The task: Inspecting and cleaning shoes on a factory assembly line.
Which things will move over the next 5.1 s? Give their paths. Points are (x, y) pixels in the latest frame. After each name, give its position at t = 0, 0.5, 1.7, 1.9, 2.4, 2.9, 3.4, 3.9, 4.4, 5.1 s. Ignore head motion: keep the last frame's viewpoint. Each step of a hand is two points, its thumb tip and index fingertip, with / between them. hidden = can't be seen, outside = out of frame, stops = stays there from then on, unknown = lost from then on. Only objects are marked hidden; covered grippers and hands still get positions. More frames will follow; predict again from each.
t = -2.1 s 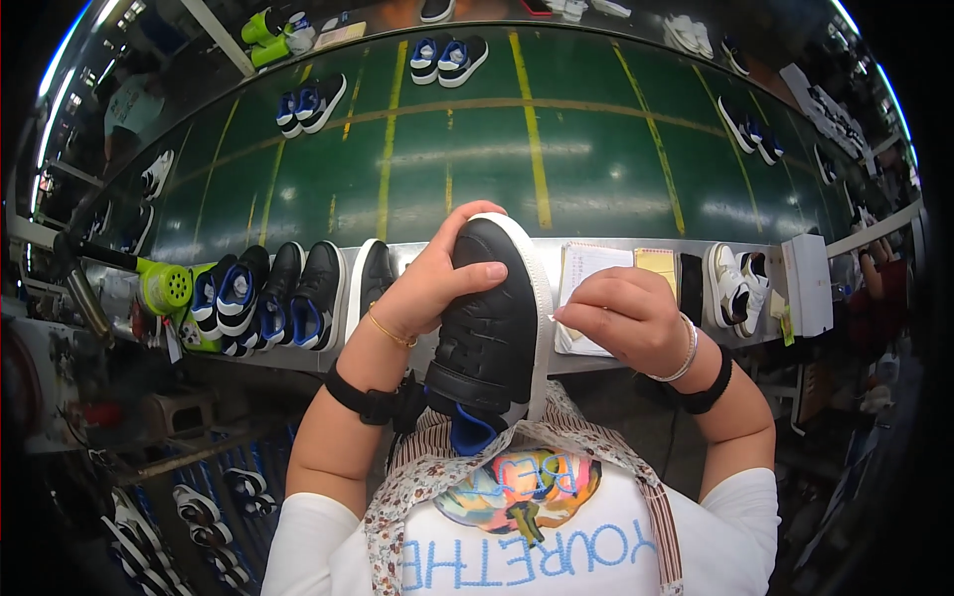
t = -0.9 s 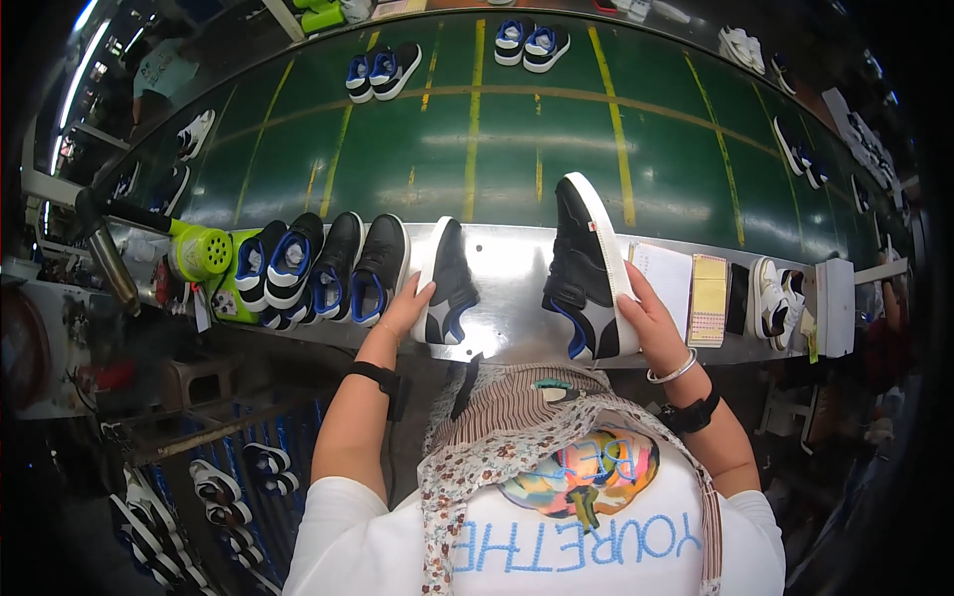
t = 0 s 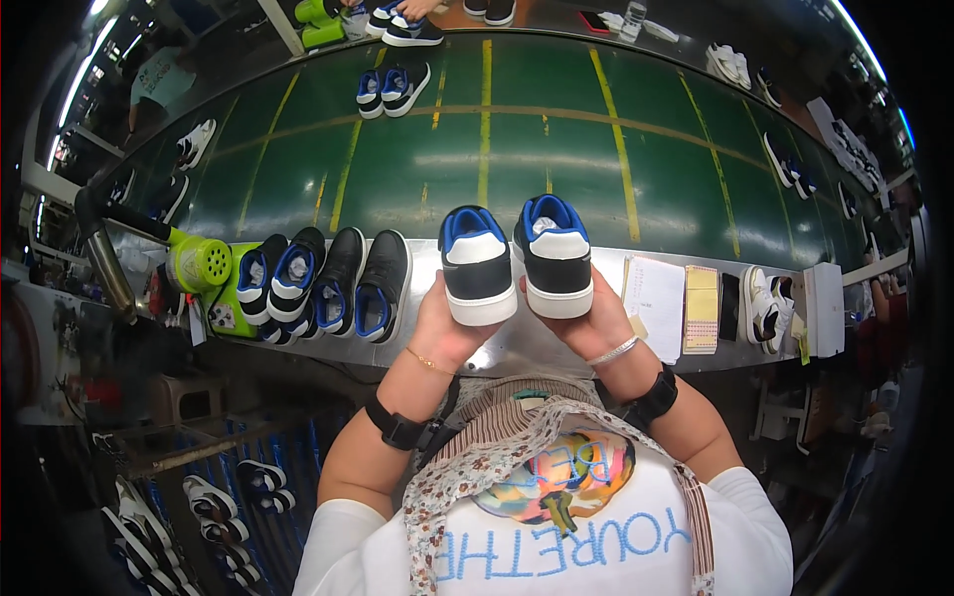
black sneaker with blue lining and white sole: (555, 256) (521, 259) (486, 287) (383, 396) (303, 540) (300, 528) hidden hidden hidden hidden
black sneaker with blue lining and white sole: (477, 265) (448, 270) (431, 318) (348, 454) (322, 568) (301, 546) hidden hidden hidden hidden
black sneaker with blue lining and white sole: (373, 91) (373, 91) (373, 91) (373, 91) (373, 91) (373, 91) (373, 91) (399, 87) (420, 124) (449, 291)
black sneaker with blue lining and white sole: (405, 88) (405, 88) (405, 88) (405, 88) (405, 88) (405, 88) (405, 88) (430, 78) (456, 117) (496, 289)
left hand: (455, 262)/(483, 250) (426, 266)/(459, 249) (501, 330)/(476, 306) (381, 452)/(377, 415) (310, 542)/(313, 549) (306, 530)/(298, 540) (326, 484)/(322, 484) (382, 462)/(383, 462) (379, 437)/(383, 435) (430, 335)/(413, 298)
right hand: (580, 254)/(552, 246) (544, 255)/(517, 248) (558, 329)/(549, 320) (533, 345)/(527, 341) (432, 356)/(435, 351) (418, 379)/(425, 365) (395, 338)/(399, 330) (421, 112)/(424, 88) (440, 152)/(444, 132) (525, 331)/(532, 322)

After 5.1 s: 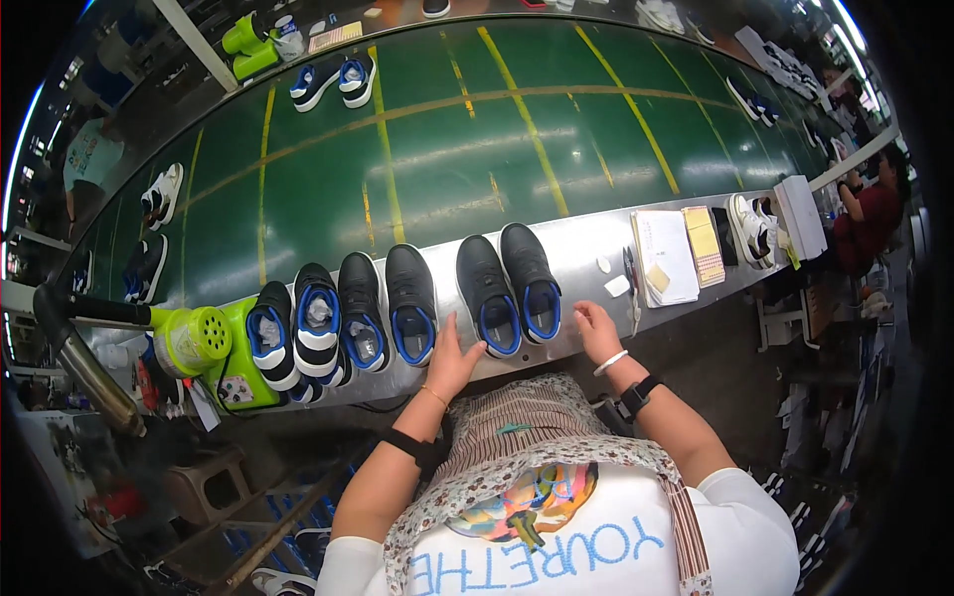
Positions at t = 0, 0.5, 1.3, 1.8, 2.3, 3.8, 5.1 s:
black sneaker with blue lining and white sole: (487, 295) (487, 296) (479, 277) (497, 257) (499, 261) (512, 264) (489, 280)
black sneaker with blue lining and white sole: (531, 282) (527, 282) (550, 261) (572, 244) (581, 244) (584, 244) (576, 259)
left hand: (481, 346)/(450, 313) (487, 323)/(465, 287) (477, 324)/(466, 289) (498, 302)/(498, 269) (511, 307)/(504, 266) (449, 284)/(518, 252) (435, 307)/(465, 273)
right hand: (573, 317)/(574, 306) (546, 315)/(551, 271) (575, 290)/(559, 269) (595, 279)/(567, 259) (607, 274)/(576, 260) (634, 248)/(568, 250) (629, 261)/(582, 249)

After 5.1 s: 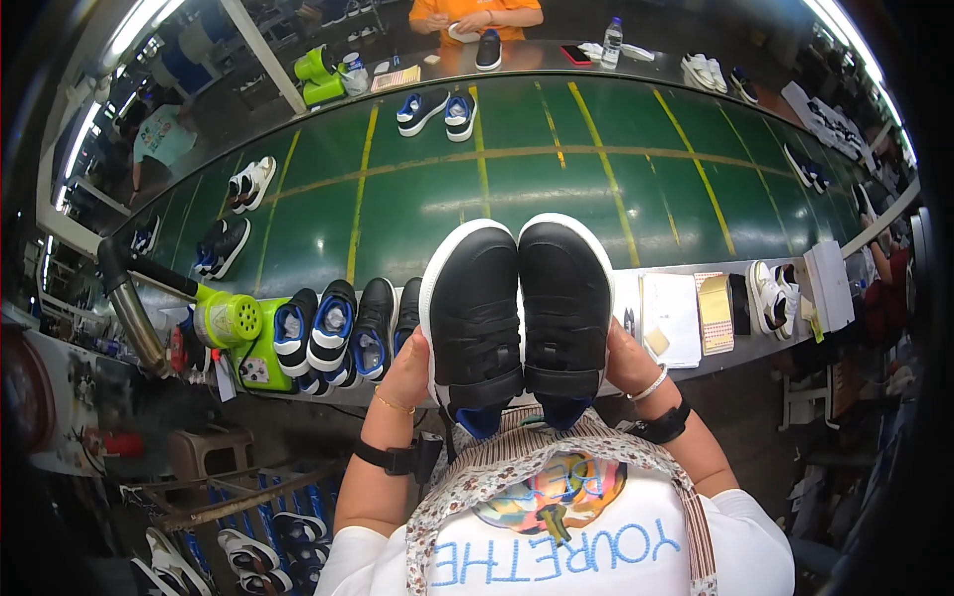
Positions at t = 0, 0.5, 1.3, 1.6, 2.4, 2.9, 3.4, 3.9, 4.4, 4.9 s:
black sneaker with blue lining and white sole: (473, 320) (469, 320) (468, 326) (466, 329) (464, 331) (467, 314) (479, 305) (486, 306) (418, 269) (424, 268)
black sneaker with blue lining and white sole: (566, 316) (567, 312) (569, 316) (569, 318) (570, 318) (576, 304) (550, 300) (552, 300) (601, 260) (602, 257)
left hand: (414, 333)/(457, 311) (421, 324)/(445, 297) (432, 329)/(448, 298) (432, 328)/(444, 296) (439, 326)/(450, 293) (444, 304)/(479, 294) (459, 306)/(483, 292) (463, 305)/(488, 293) (416, 298)/(417, 290) (417, 297)/(422, 292)
right hand: (610, 324)/(572, 307) (607, 321)/(589, 294) (610, 314)/(591, 286) (605, 314)/(588, 290) (608, 310)/(588, 288) (599, 285)/(565, 286) (568, 293)/(539, 288) (569, 289)/(540, 285) (612, 279)/(607, 272) (613, 279)/(611, 273)

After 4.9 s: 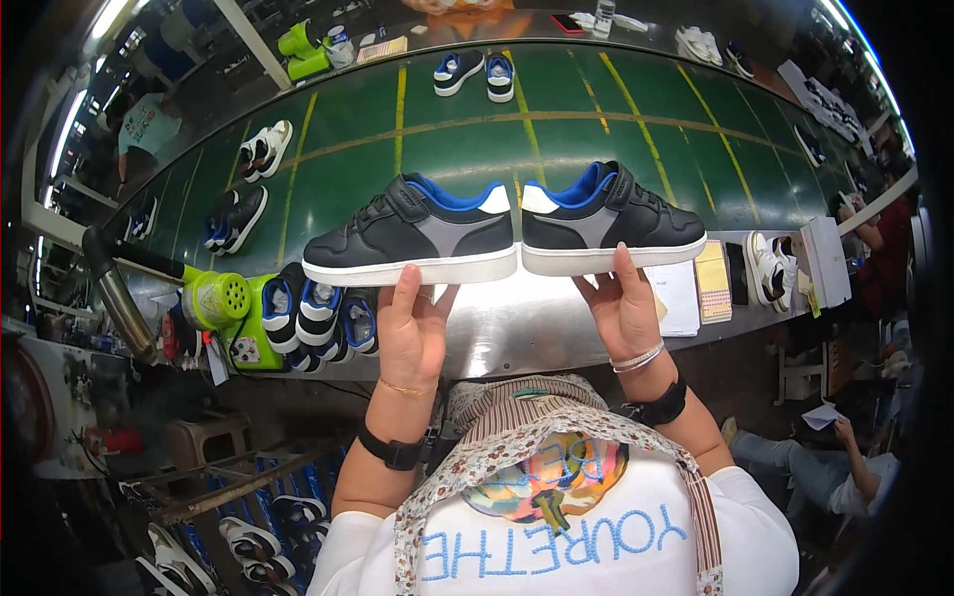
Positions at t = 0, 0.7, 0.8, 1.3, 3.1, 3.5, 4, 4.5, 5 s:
black sneaker with blue lining and white sole: (414, 235) (459, 280) (467, 291) hidden (468, 294) stops
black sneaker with blue lining and white sole: (608, 225) (595, 254) (587, 263) (527, 277) (547, 289) (577, 289) (572, 293) stops
black sneaker with blue lining and white sole: (407, 289) (407, 289) (407, 289) (407, 289) (407, 289) (400, 293) (559, 234) (616, 213) (615, 212)
left hand: (407, 268)/(413, 262) (435, 285)/(450, 268) (470, 333)/(460, 294) (571, 352)/(554, 318) (527, 355)/(541, 344) (417, 342)/(411, 319) (441, 244)/(435, 225) (425, 302)/(425, 299) (450, 309)/(435, 299)
right hand: (620, 249)/(617, 243) (649, 246)/(605, 230) (641, 245)/(594, 235) (635, 242)/(584, 239) (565, 327)/(563, 313) (587, 307)/(605, 286) (599, 229)/(545, 224) (645, 218)/(588, 204) unknown

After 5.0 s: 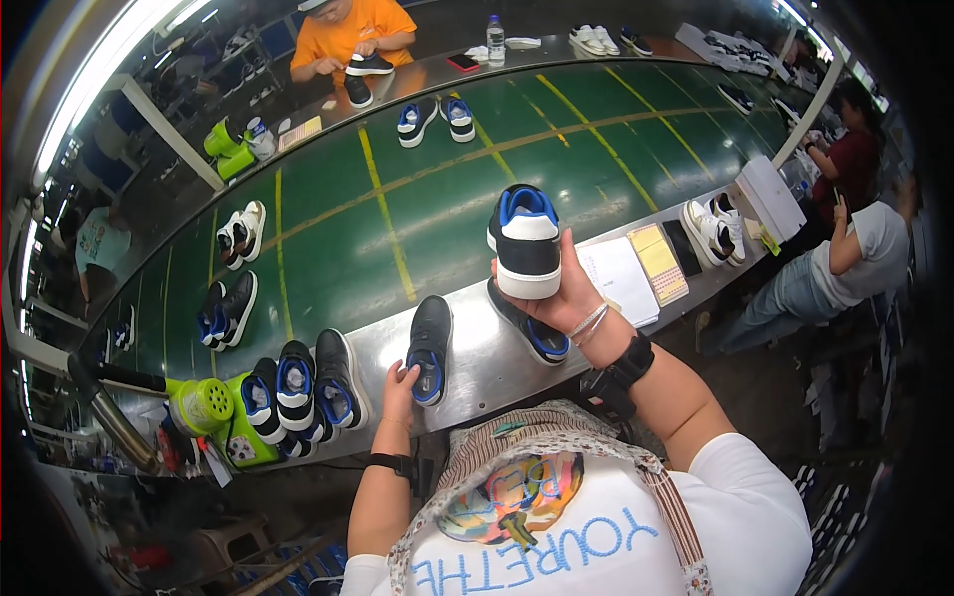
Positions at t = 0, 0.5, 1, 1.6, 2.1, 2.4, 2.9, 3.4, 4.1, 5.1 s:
black sneaker with blue lining and white sole: (429, 350) (387, 312) (343, 330) (401, 334) (401, 336) (396, 336) (366, 376) (380, 384) (343, 409) (343, 409)
black sneaker with blue lining and white sole: (524, 243) (523, 242) (505, 260) (469, 310) (464, 310) (462, 310) (548, 276) (500, 313) (451, 362) (416, 392)
black sneaker with blue lining and white sole: (295, 384) (295, 384) (295, 384) (295, 384) (295, 384) (295, 384) (295, 384) (295, 384) (294, 381) (387, 315)
left hand: (417, 368)/(402, 361) (377, 345)/(384, 327) (328, 343)/(367, 306) (392, 333)/(418, 316) (390, 334)/(418, 318) (386, 332)/(415, 318) (356, 377)/(382, 366) (373, 396)/(390, 392) (306, 409)/(268, 395) (374, 384)/(340, 366)

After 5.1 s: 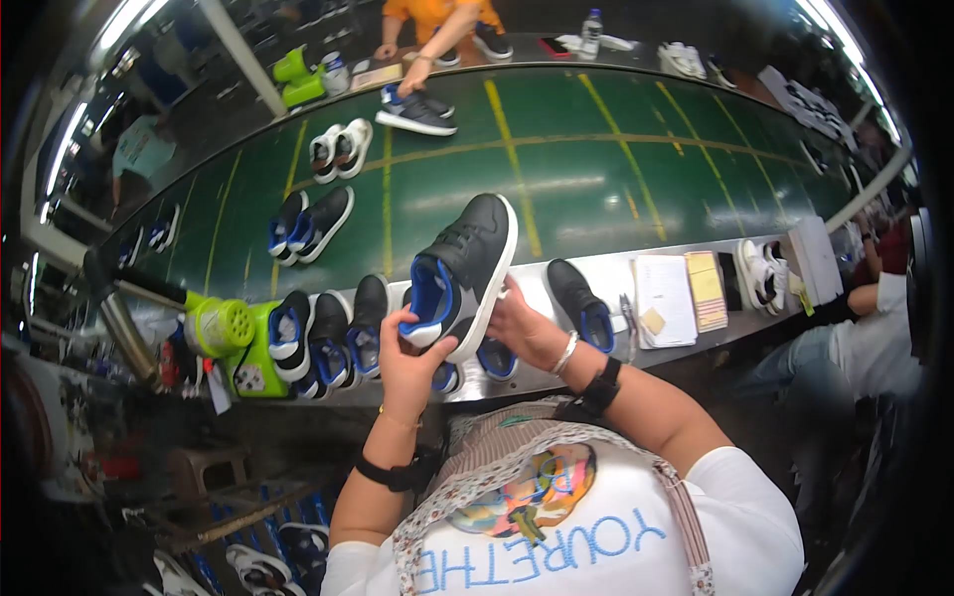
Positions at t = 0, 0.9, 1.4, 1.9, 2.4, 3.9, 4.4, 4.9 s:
black sneaker with blue lining and white sole: (444, 372) (351, 273) (460, 298) (460, 289) (496, 290) (467, 239) (441, 236) (429, 241)
black sneaker with blue lining and white sole: (461, 276) (616, 265) (631, 251) (627, 246) (576, 286) (617, 249) (650, 248) (635, 249)
left hand: (453, 342)/(417, 318) (352, 318)/(384, 279) (394, 296)/(441, 271) (396, 290)/(450, 270) (475, 289)/(502, 281) (408, 265)/(439, 259) (419, 276)/(434, 271) (409, 282)/(425, 277)
right hand: (506, 289)/(485, 277) (653, 267)/(610, 248) (681, 258)/(654, 238) (682, 258)/(636, 236) (603, 276)/(568, 271) (645, 257)/(620, 256) (660, 265)/(650, 265) (645, 266)/(635, 265)

